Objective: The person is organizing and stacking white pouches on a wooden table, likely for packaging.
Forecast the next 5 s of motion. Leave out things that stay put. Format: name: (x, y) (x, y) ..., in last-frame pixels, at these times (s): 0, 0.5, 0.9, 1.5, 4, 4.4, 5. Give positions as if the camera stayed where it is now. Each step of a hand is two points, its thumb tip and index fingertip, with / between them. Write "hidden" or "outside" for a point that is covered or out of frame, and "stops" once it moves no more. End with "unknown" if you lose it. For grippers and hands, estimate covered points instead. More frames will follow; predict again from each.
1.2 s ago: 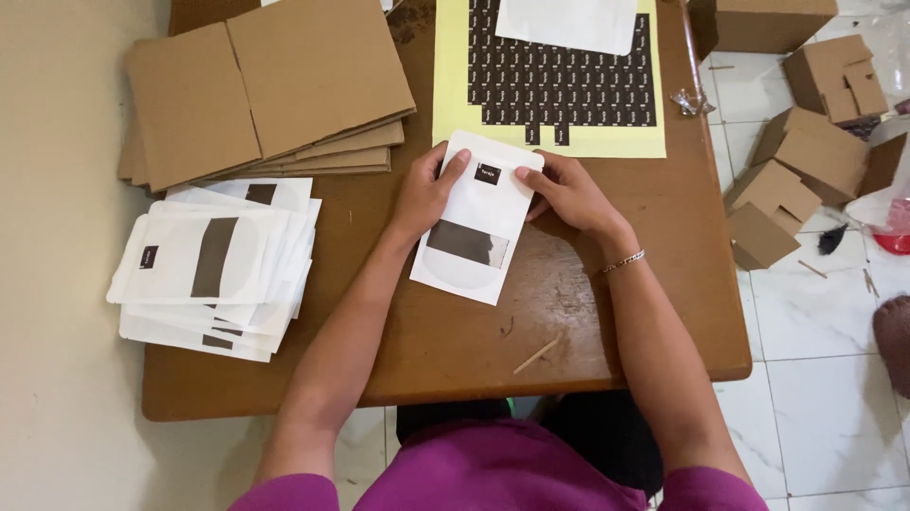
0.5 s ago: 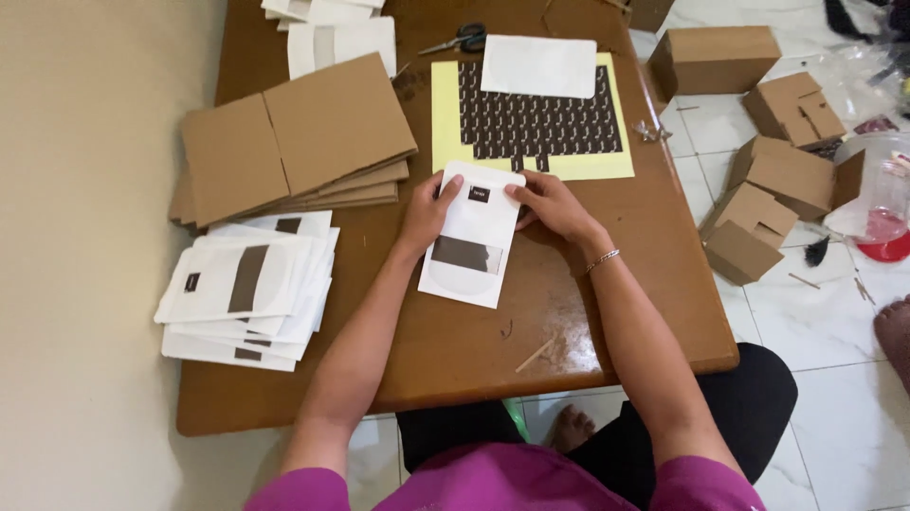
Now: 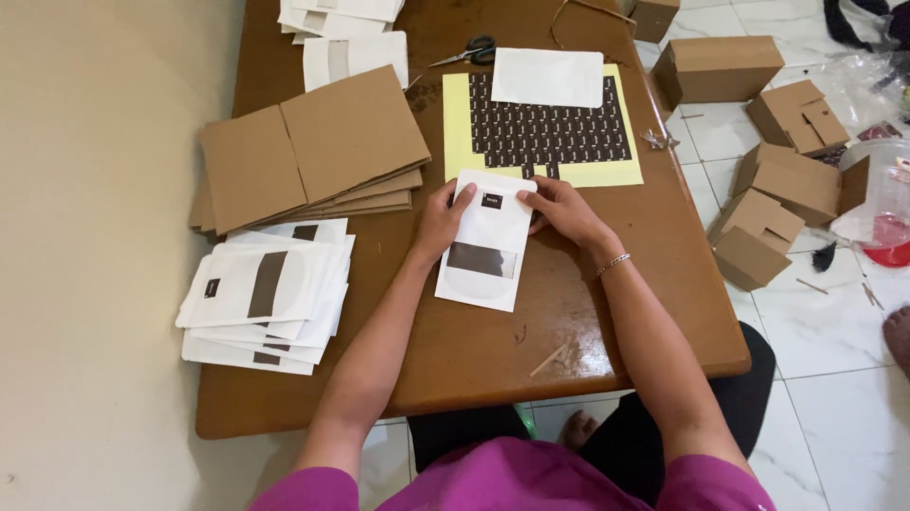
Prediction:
right hand: (518, 194)/(516, 197) (519, 193)/(517, 199) (516, 194)/(519, 202) (516, 195)/(520, 204) (518, 202)/(533, 216) (520, 202)/(535, 216) (515, 193)/(522, 203)

